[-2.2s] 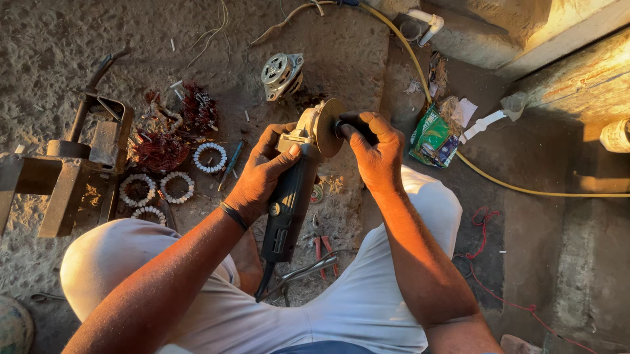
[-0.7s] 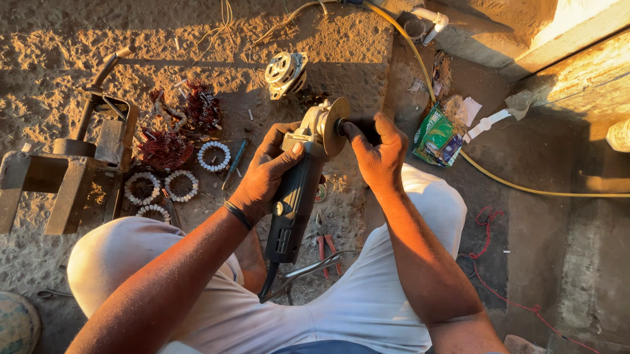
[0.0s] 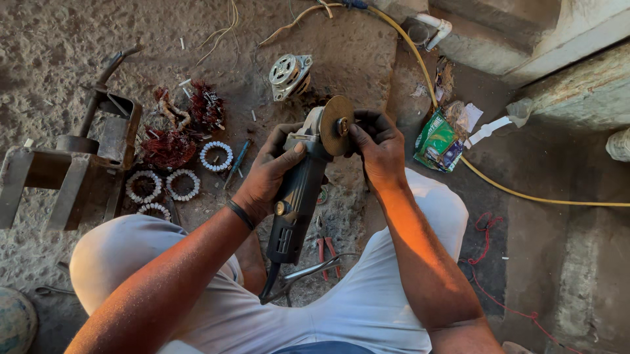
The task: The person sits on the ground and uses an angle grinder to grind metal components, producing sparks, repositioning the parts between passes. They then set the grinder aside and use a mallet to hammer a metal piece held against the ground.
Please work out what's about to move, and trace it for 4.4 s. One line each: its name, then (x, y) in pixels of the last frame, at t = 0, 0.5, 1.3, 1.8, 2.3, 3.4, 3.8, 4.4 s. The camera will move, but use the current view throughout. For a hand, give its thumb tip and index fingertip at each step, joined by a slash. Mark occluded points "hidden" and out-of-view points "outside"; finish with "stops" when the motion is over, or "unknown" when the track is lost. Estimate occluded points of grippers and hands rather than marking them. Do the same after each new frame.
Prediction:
angle grinder: (304, 182) (304, 181) (291, 152) (294, 159) (288, 162) (297, 176) (296, 180) (277, 143)
flat metal spanner: hidden hidden (321, 167) (350, 147) (380, 126) (389, 126) (382, 124) (339, 133)
left hand: (300, 146)/(307, 129) (298, 145)/(306, 128) (270, 126)/(282, 109) (276, 121)/(280, 101) (267, 127)/(273, 101) (286, 141)/(298, 127) (287, 145)/(297, 137) (286, 130)/(268, 101)
right hand: (353, 128)/(353, 116) (356, 136)/(365, 138) (326, 142)/(336, 147) (327, 181)/(334, 174) (391, 115)/(393, 112) (355, 143)/(358, 120) (352, 140)/(361, 122) (322, 150)/(323, 120)

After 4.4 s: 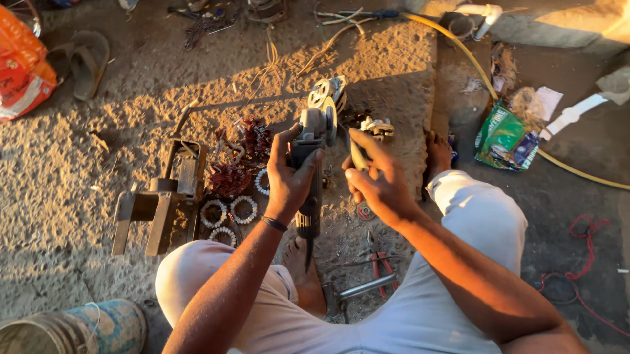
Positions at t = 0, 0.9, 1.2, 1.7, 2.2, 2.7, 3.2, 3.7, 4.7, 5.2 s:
angle grinder: (312, 167) (312, 181) (311, 175) (320, 176) (323, 167) (297, 153) (328, 178) (379, 113) (450, 83) (432, 86)
flat metal spanner: (357, 155) (347, 152) (341, 176) (368, 170) (390, 157) hidden hidden hidden hidden (359, 185)
left hand: (319, 154)/(301, 129) (306, 155)/(299, 127) (322, 160)/(305, 131) (337, 159)/(321, 129) (343, 165)/(330, 125) (306, 138)/(265, 110) (329, 144)/(326, 136) (332, 120)/(345, 102) (346, 170)/(337, 164) (184, 301)/(175, 303)
right hand: (353, 170)/(352, 140) (353, 158)/(348, 171) (342, 161)/(334, 169) (356, 166)/(371, 177) (388, 154)/(396, 170) (354, 171)/(370, 169) (355, 183)/(316, 189) (399, 145)/(370, 142) (469, 72)/(444, 72) (442, 74)/(424, 77)

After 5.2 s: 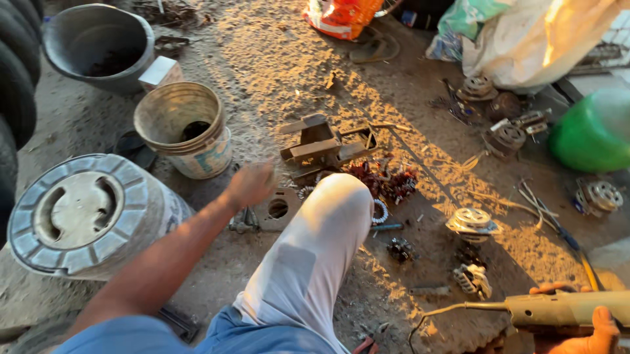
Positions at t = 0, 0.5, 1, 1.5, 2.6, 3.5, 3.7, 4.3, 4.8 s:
angle grinder: (581, 311) (575, 305) outside outside (580, 350) outside (510, 349) (433, 310) (418, 305)
flat metal spanner: (428, 290) (428, 290) (436, 290) (444, 290) (337, 241) stops
small dark motor part: (400, 250) (400, 250) (400, 250) (400, 250) (400, 250) (400, 250) (400, 250) (400, 262) (401, 263)
left hand: (269, 193)/(265, 187) (178, 340)/(179, 334) (289, 176)/(289, 175) (417, 294)/(435, 281) (463, 336)/(488, 326) (415, 278)/(423, 268) (384, 260)/(392, 233) (387, 271)/(393, 252) (390, 275)/(398, 253)
right hand: (602, 314)/(580, 299) (572, 306)/(545, 292) outside/(566, 339) outside (561, 342)/(563, 333) (510, 353)/(513, 352) (488, 343)/(490, 344) (417, 311)/(420, 320) (405, 306)/(407, 320)

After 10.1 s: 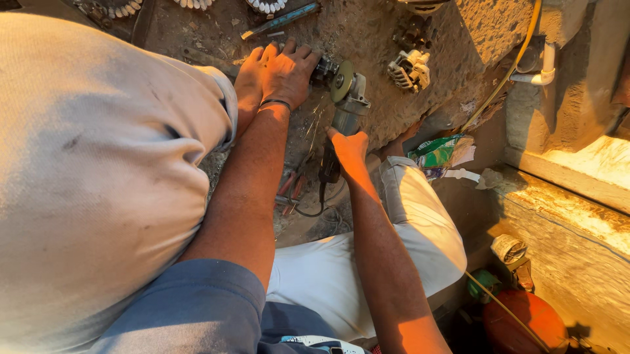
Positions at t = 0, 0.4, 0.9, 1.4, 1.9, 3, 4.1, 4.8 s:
angle grinder: (345, 120) (345, 116) (346, 118) (345, 118) (346, 118) (347, 113) (333, 112) (338, 110)
small dark motor part: (324, 70) (324, 67) (324, 67) (323, 68) (323, 68) (318, 70) (309, 67) (309, 65)
left hand: (302, 75)/(318, 51) (301, 74)/(317, 52) (301, 71)/(318, 49) (302, 74)/(318, 50) (302, 75)/(318, 50) (299, 82)/(313, 50) (296, 75)/(312, 45) (297, 77)/(310, 40)
right hand: (329, 128)/(334, 133) (331, 124)/(340, 129) (330, 124)/(336, 127) (331, 125)/(335, 132) (330, 125)/(334, 132) (331, 118)/(338, 133) (319, 115)/(332, 123) (323, 111)/(337, 116)

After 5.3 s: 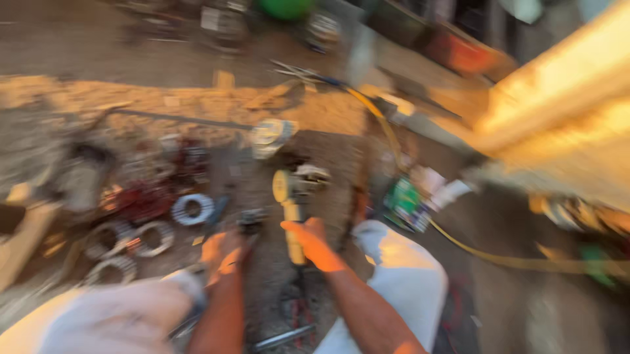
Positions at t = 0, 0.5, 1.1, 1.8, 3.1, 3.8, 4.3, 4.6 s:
angle grinder: (292, 216) (324, 203) (361, 198) (380, 202) (315, 217) (329, 209) stops
small dark motor part: (250, 220) (249, 219) (253, 218) (253, 218) (260, 221) (251, 233) (257, 234) (253, 230)
left hand: (264, 229)/(246, 216) (254, 219)/(238, 209) (252, 234)/(235, 212) (243, 227)/(222, 210) (258, 237)/(248, 210) (244, 216)/(236, 211) (251, 226)/(250, 218) (252, 219)/(250, 214)
right hand: (292, 232)/(288, 221) (320, 209)/(317, 214) (353, 205)/(355, 198) (378, 199)/(369, 199) (309, 232)/(313, 230) (319, 222)/(323, 220) (318, 216)/(322, 212) (316, 214)/(320, 211)

